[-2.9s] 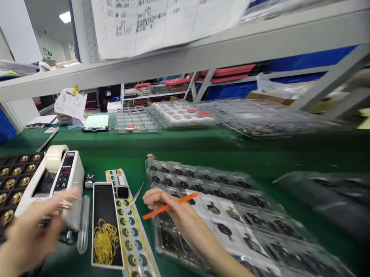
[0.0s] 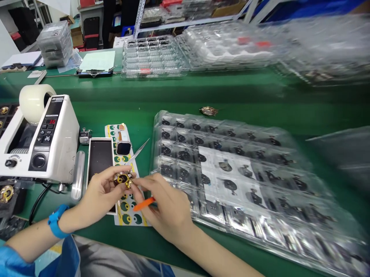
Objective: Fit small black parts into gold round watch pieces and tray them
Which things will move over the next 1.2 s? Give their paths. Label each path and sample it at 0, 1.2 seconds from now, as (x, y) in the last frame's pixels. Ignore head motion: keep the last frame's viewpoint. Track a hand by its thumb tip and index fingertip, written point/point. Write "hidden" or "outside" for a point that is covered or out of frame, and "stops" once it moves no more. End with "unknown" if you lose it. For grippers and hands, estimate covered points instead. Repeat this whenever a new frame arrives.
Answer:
left hand: (128, 186)/(133, 170) (120, 187)/(138, 168)
right hand: (136, 185)/(132, 186) (131, 189)/(134, 200)

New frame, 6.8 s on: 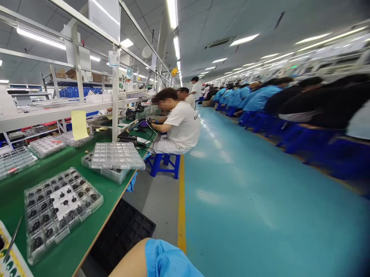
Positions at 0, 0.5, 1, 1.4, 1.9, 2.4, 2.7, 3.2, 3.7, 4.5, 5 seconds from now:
orange plastic stick tool: hidden hidden (26, 253) (28, 219) (25, 226) (27, 227) (26, 227) (26, 232) (18, 244) (3, 256) (6, 268)
gold round watch case: hidden hidden outside outside (2, 257) (5, 257) (4, 256) (5, 256) (1, 255) outside outside

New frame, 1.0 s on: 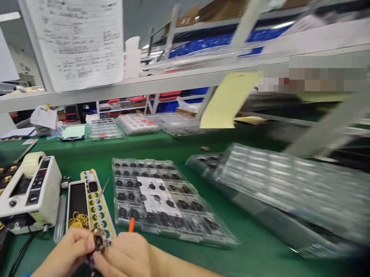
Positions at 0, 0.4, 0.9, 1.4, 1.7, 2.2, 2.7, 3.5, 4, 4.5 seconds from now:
orange plastic stick tool: (131, 225) (129, 189) (121, 190) (121, 191) (121, 191) (120, 195) (112, 198) (100, 196) (100, 206) (99, 211)
gold round watch case: (98, 240) (93, 188) (101, 198) (102, 200) (101, 198) (102, 198) (99, 196) (95, 204) (96, 203) (95, 200)
right hand: (102, 264)/(94, 256) (114, 180)/(111, 184) (104, 197)/(104, 200) (105, 197)/(106, 201) (104, 197)/(105, 200) (105, 196)/(105, 201) (103, 196)/(103, 200) (97, 199)/(99, 199) (99, 201)/(98, 201) (99, 204)/(96, 205)

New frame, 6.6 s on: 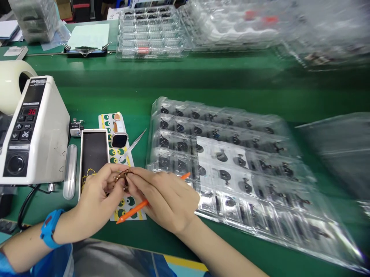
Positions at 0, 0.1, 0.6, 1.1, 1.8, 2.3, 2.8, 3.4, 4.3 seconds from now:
orange plastic stick tool: (150, 200) (150, 200) (160, 214) (166, 216) (157, 196) (177, 213) (173, 202) (167, 187) (155, 187)
gold round watch case: (123, 179) (123, 179) (122, 181) (117, 186) (117, 175) (130, 180) (131, 186) (132, 196) (128, 190)
left hand: (124, 180)/(131, 172) (124, 180)/(131, 173) (128, 176)/(118, 174) (132, 191)/(119, 186) (120, 175)/(123, 182) (67, 220)/(74, 199) outside (131, 201)/(117, 219) (127, 191)/(122, 208)
right hand: (132, 181)/(127, 177) (132, 181)/(127, 177) (137, 180)/(134, 176) (131, 185)/(125, 188) (129, 180)/(139, 195) (131, 195)/(135, 193) unknown

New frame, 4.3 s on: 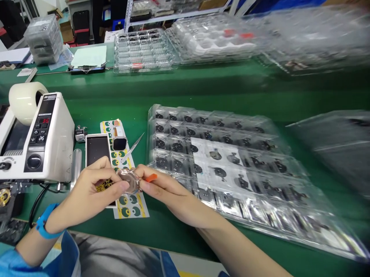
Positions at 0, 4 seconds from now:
gold round watch case: (128, 182) (203, 101)

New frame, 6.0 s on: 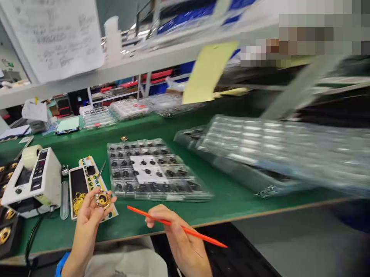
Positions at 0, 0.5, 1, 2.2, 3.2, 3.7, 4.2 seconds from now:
orange plastic stick tool: (176, 226) (130, 218) (105, 221) (127, 201) (105, 213) (96, 212) (146, 187)
gold round watch case: (103, 199) (93, 201) (96, 204) (91, 211) (95, 207) (68, 216) hidden
left hand: (102, 203)/(100, 188) (93, 207)/(91, 192) (94, 205)/(95, 194) (99, 208)/(96, 206) (96, 217)/(97, 194) (70, 220)/(70, 208) unknown
right hand: (169, 223)/(148, 219) (118, 216)/(110, 214) (121, 237)/(107, 239) (123, 201)/(112, 197) (98, 207)/(97, 212) (96, 209)/(97, 215) (142, 181)/(139, 184)

